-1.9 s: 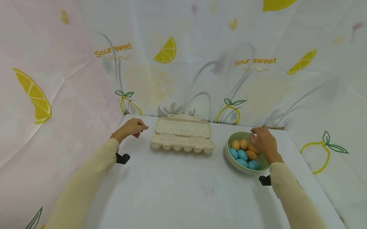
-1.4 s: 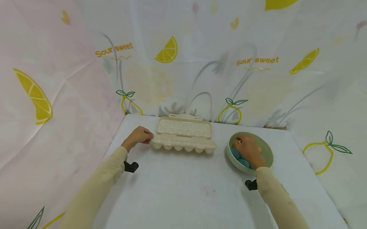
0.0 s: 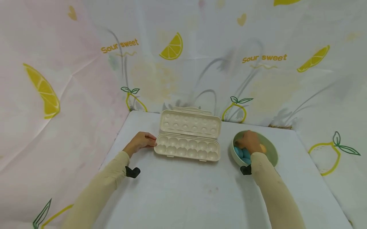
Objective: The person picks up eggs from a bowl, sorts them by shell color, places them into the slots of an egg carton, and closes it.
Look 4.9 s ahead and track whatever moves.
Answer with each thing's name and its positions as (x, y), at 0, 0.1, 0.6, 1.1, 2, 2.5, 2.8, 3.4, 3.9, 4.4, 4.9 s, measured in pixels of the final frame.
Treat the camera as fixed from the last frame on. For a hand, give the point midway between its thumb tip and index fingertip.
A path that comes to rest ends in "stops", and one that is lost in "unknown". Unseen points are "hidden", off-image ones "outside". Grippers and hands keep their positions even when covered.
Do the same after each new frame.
orange-brown egg: hidden hidden hidden hidden (242, 139) (241, 141) (241, 137) (209, 128) (179, 131) (166, 136) (163, 139)
right hand: (239, 144) (239, 145) (237, 143) (237, 143) (236, 144) (237, 141) (238, 137) (205, 127) (174, 131) (162, 137) (159, 139)

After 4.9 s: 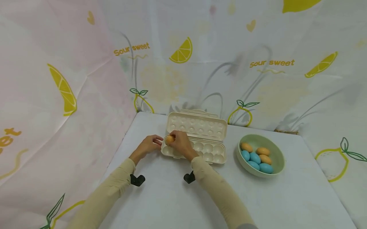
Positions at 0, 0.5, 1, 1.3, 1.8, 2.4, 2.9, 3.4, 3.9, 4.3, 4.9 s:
orange-brown egg: (247, 148) (247, 148) (247, 148) (247, 148) (247, 148) (247, 148) (245, 147) (246, 147) (251, 146) (250, 144) (243, 135)
right hand: (166, 140) (165, 141) (165, 140) (173, 135) (209, 132) (243, 140) (244, 146) (244, 147) (248, 144) (248, 142) (240, 134)

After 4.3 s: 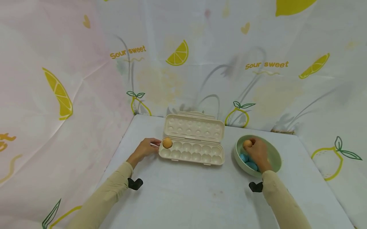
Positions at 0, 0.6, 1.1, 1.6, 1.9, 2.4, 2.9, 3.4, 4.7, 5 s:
orange-brown egg: (247, 144) (240, 136) (222, 135) (201, 137) (191, 139) (180, 142) (177, 145) stops
right hand: (245, 143) (237, 135) (219, 134) (198, 136) (187, 139) (175, 141) (173, 143) (174, 143) (247, 138) (254, 145)

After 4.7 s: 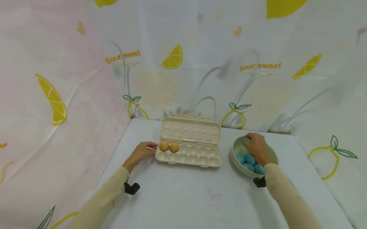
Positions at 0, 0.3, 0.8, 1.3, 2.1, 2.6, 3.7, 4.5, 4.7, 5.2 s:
orange-brown egg: hidden hidden (254, 152) (254, 151) (248, 143) (235, 135) (194, 144) (184, 147) stops
right hand: (243, 139) (250, 146) (255, 153) (254, 154) (245, 142) (231, 133) (190, 144) (180, 147) stops

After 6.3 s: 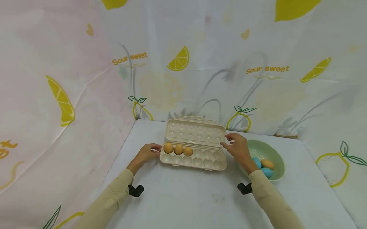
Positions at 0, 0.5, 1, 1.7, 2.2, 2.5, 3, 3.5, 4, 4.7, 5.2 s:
orange-brown egg: (267, 164) (267, 164) (267, 164) (266, 163) (265, 162) (264, 162) (265, 155) (258, 148) (247, 142) (222, 145) (205, 148)
right hand: (221, 141) (247, 143) (261, 152) (263, 160) (262, 161) (262, 161) (262, 153) (256, 147) (244, 141) (218, 144) (201, 147)

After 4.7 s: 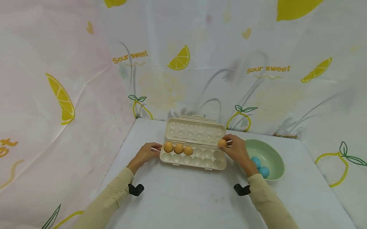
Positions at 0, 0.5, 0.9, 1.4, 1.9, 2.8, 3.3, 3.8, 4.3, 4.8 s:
orange-brown egg: (222, 144) (205, 147) (200, 149) (198, 151) stops
right hand: (219, 144) (201, 147) (196, 149) (194, 151) (194, 152) (204, 148) (227, 145) (249, 153) (253, 162) (250, 160)

